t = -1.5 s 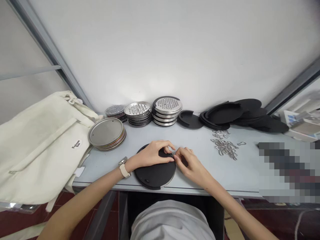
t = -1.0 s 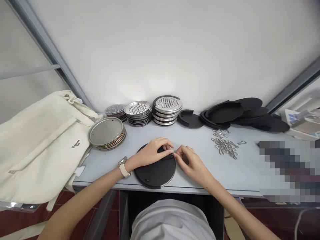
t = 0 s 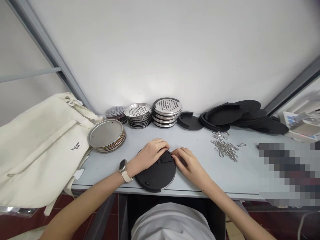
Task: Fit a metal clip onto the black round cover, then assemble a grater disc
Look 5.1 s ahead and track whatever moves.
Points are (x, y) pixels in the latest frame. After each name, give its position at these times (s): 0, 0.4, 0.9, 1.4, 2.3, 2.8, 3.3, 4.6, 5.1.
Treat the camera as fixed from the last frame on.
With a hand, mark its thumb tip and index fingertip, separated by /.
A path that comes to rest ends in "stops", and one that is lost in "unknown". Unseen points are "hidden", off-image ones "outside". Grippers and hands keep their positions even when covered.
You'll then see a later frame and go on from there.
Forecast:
small metal clip: (170, 152) (170, 153) (171, 153) (172, 153) (174, 156) (176, 156) (171, 156) stops
left hand: (168, 149)/(170, 152) (170, 154)/(172, 150) (171, 154)/(171, 155) (175, 163)/(174, 155) (175, 162)/(181, 152) (175, 162)/(180, 157) (174, 162)/(176, 153) (174, 161)/(172, 155) (175, 162)/(174, 158)
right hand: (175, 157)/(172, 159) (175, 156)/(173, 160) (175, 156)/(172, 158) (176, 157)/(173, 159) (177, 158)/(179, 164) (179, 156)/(181, 163) (176, 158)/(177, 164) stops

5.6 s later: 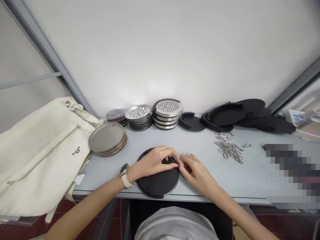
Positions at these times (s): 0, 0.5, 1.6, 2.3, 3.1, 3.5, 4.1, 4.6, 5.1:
right hand: (178, 161)/(184, 171) (182, 156)/(186, 166) (177, 159)/(181, 168) stops

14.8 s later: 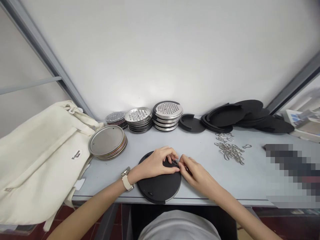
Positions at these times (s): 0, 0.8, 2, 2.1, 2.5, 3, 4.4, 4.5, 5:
right hand: (180, 165)/(182, 170) (180, 163)/(183, 172) (181, 163)/(186, 173) (180, 163)/(184, 173) (179, 164)/(181, 172) (180, 164)/(182, 173) (181, 166)/(187, 176) (181, 166)/(186, 176) (179, 163)/(183, 173)

